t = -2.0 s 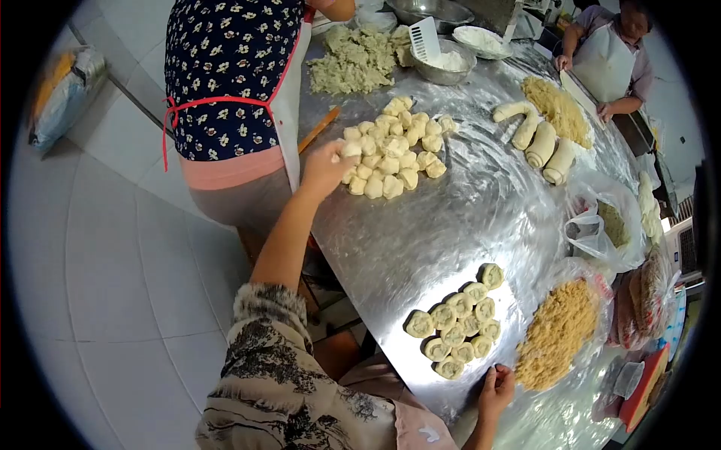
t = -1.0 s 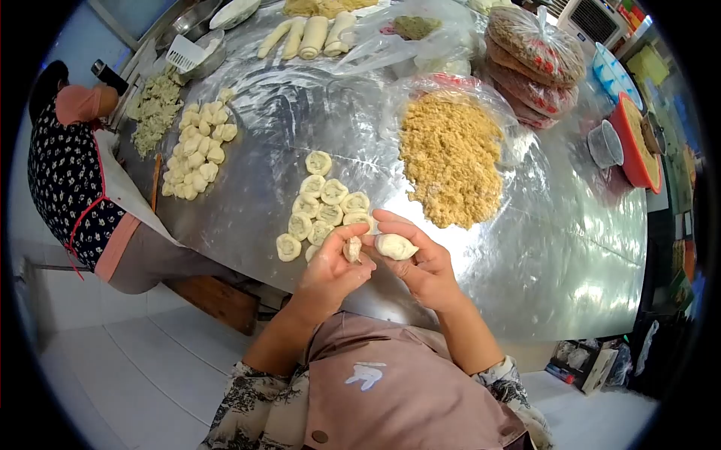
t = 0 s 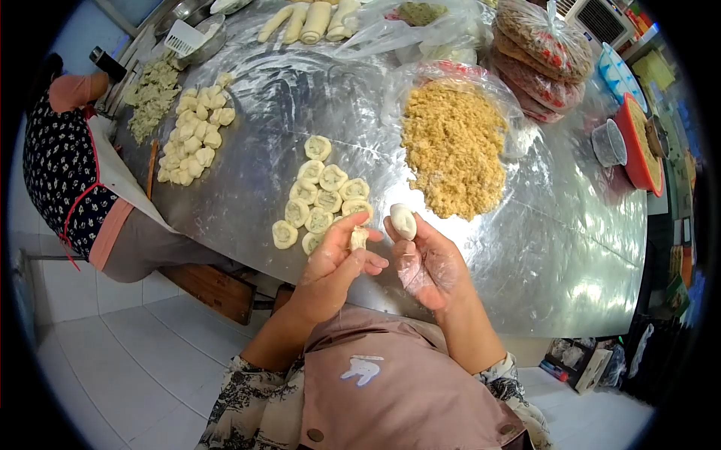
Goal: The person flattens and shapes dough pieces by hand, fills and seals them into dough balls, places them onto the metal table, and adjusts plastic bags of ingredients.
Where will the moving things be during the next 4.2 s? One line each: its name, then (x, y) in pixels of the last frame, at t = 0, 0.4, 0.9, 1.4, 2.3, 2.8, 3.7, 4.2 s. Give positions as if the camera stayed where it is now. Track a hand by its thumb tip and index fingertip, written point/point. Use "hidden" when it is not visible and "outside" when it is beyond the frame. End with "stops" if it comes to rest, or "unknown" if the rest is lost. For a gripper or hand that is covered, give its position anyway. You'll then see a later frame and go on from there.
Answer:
plain dough piece: (402, 222) (383, 234) (390, 233) (384, 238) (376, 243) (338, 231) (194, 181) (192, 186)
small dough scrap: (358, 238) hidden hidden hidden hidden hidden hidden (204, 203)
left hand: (366, 252)/(366, 218) (369, 249)/(375, 220) (376, 246)/(377, 218) (376, 256)/(373, 248) (354, 247)/(366, 236) (324, 231)/(339, 228) (186, 177)/(180, 190) (204, 203)/(197, 193)
right hand: (419, 215)/(394, 211) (391, 231)/(389, 220) (383, 241)/(390, 219) (375, 247)/(382, 226) (370, 245)/(365, 231) (338, 241)/(335, 222) (364, 252)/(367, 244) (429, 249)/(427, 244)

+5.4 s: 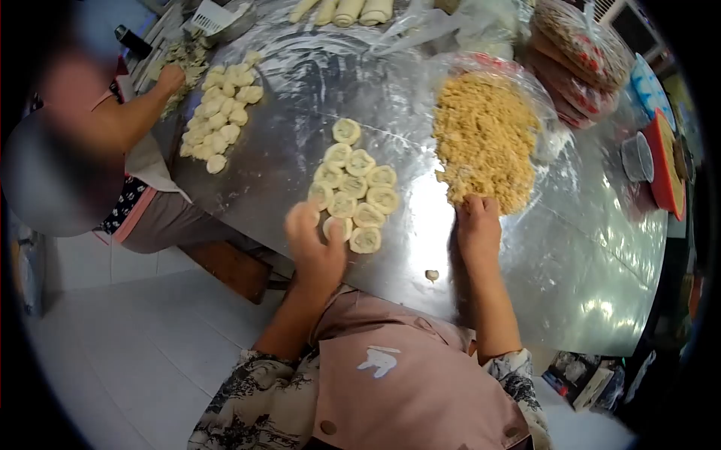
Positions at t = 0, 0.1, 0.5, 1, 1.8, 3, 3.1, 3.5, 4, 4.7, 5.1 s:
filled dough piece: (307, 215) (307, 215) (306, 226) (455, 238) (454, 228) (466, 245) (468, 248) (492, 254) (485, 251) (473, 247) (448, 244)
left hand: (336, 221)/(322, 198) (303, 216)/(284, 200) (309, 225)/(299, 215) (456, 219)/(470, 215) (458, 236)/(465, 218) (455, 245)/(468, 226) (459, 247)/(471, 226) (480, 252)/(493, 235) (462, 241)/(480, 208) (419, 195)/(447, 235) (423, 204)/(456, 226)
right hand: (462, 208)/(467, 201) (463, 215)/(467, 206) (466, 219)/(471, 215) (479, 242)/(476, 230) (470, 248)/(475, 231) (450, 253)/(462, 236) (461, 248)/(472, 229) (481, 251)/(499, 205) (476, 241)/(484, 203) (451, 240)/(464, 211) (465, 244)/(438, 228)

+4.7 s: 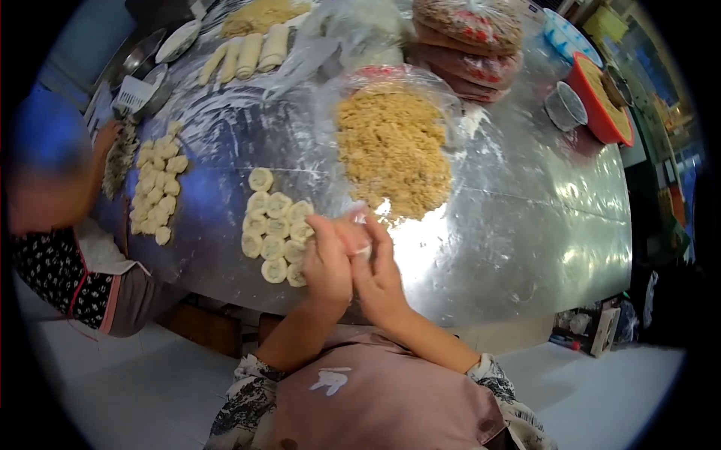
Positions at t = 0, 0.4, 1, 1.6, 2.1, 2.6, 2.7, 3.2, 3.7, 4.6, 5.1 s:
filled dough piece: (362, 252) (361, 256) (359, 258) (370, 256) (377, 266) (584, 231) stops
filled dough piece: (274, 269) (274, 269) (274, 269) (274, 269) (274, 269) (274, 269) (274, 270) (268, 276) (317, 268) (350, 222) (342, 230)
left hand: (307, 221)/(351, 248) (315, 227)/(362, 237) (307, 233)/(371, 216) (330, 232)/(368, 227) (351, 251)/(376, 232) (267, 278)/(247, 270) (274, 276)/(260, 273) (262, 279)/(259, 261) (317, 264)/(326, 247) (351, 217)/(358, 206) (333, 219)/(344, 210)
right hand: (355, 251)/(368, 221) (366, 252)/(347, 244) (379, 242)/(356, 266) (367, 254)/(352, 255) (379, 252)/(366, 259) (500, 220)/(507, 214) (450, 221)/(469, 200) (429, 217)/(438, 195) (423, 192)/(428, 174) (396, 221)/(397, 210) (377, 214)/(379, 203)

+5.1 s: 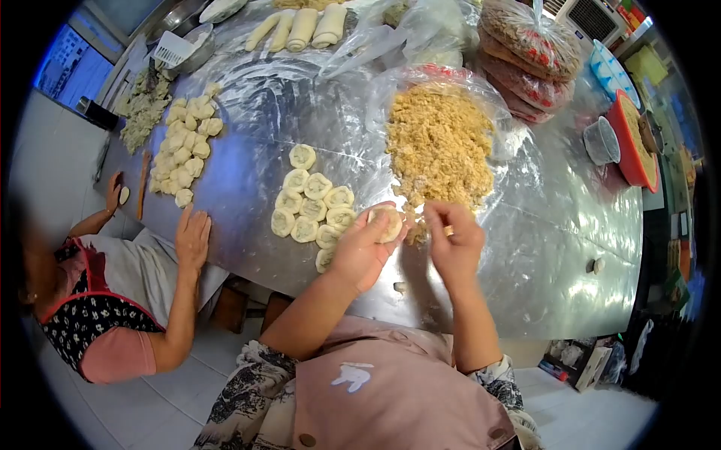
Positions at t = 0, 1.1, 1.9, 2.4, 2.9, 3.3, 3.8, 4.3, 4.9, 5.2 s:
filled dough piece: (386, 224) (356, 247) (366, 218) hidden hidden hidden (363, 251) (352, 271) (341, 291) (302, 265)
left hand: (381, 212)/(392, 204) (355, 233)/(369, 226) (355, 230)/(363, 204) (339, 260)/(332, 205) (392, 301)/(361, 230) (386, 284)/(384, 239) (362, 258)/(357, 237) (377, 278)/(376, 263) (353, 266)/(363, 273) (274, 217)/(291, 255)
right hand: (426, 215)/(431, 204) (334, 273)/(351, 219) (384, 201)/(371, 190) (372, 207)/(352, 223) (368, 202)/(371, 167) (365, 210)/(346, 179) (345, 256)/(346, 241) (365, 273)/(368, 265) (412, 254)/(414, 252) (386, 296)/(384, 290)

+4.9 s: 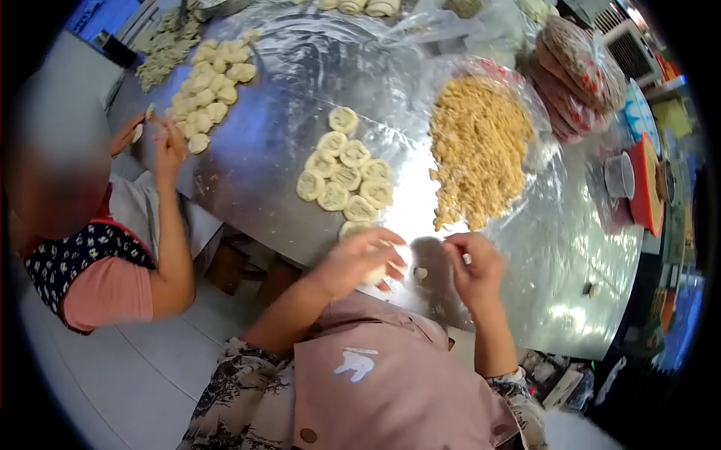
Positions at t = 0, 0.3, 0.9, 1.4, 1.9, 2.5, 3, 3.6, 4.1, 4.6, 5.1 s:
filled dough piece: (374, 272) (328, 238) (278, 217) (270, 204) (297, 223) (312, 258) (333, 271) (339, 271) (391, 259) (609, 259) (609, 259)
filled dough piece: (310, 186) (310, 186) (310, 186) (310, 186) (310, 186) (310, 186) (310, 186) (310, 186) (310, 186) (316, 190) (311, 205)
left hand: (391, 248)/(397, 256) (316, 183)/(329, 227) (326, 208)/(343, 180) (277, 170)/(329, 182) (348, 202)/(373, 203) (353, 233)/(381, 203) (368, 239)/(389, 224) (366, 237)/(388, 227) (363, 230)/(367, 197) (323, 199)/(300, 183) (319, 205)/(320, 193)
right hand: (450, 245)/(453, 243) (409, 280)/(411, 274) (384, 275)/(378, 259) (329, 220)/(335, 184) (366, 218)/(349, 213) (383, 222)/(350, 230) (389, 228)/(352, 235) (386, 250)/(359, 232) (419, 230)/(392, 241) (551, 252)/(544, 246) (446, 216)/(457, 200)

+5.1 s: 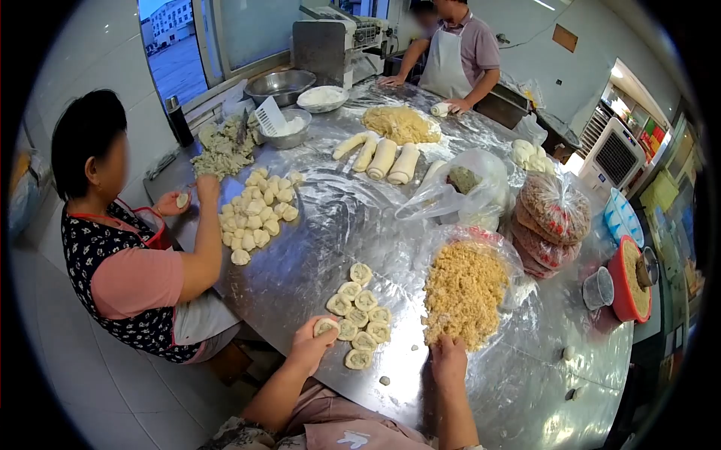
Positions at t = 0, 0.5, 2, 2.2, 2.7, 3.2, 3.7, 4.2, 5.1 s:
filled dough piece: (326, 328) (379, 349) (408, 341) (408, 343) (419, 351) (413, 356) (424, 340) hidden hidden
left hand: (333, 328)/(335, 321) (382, 342)/(392, 343) (412, 343)/(417, 336) (414, 345)/(419, 335) (418, 348)/(429, 343) (417, 355)/(429, 343) (424, 349)/(429, 325) (434, 369)/(440, 323) (416, 374)/(406, 322)
right hand: (431, 349)/(441, 337) (451, 349)/(455, 342) (414, 353)/(421, 343) (413, 352)/(422, 339) (399, 367)/(427, 331) (418, 349)/(417, 339) (456, 336)/(442, 318) (582, 343)/(561, 347) (413, 347)/(407, 343)

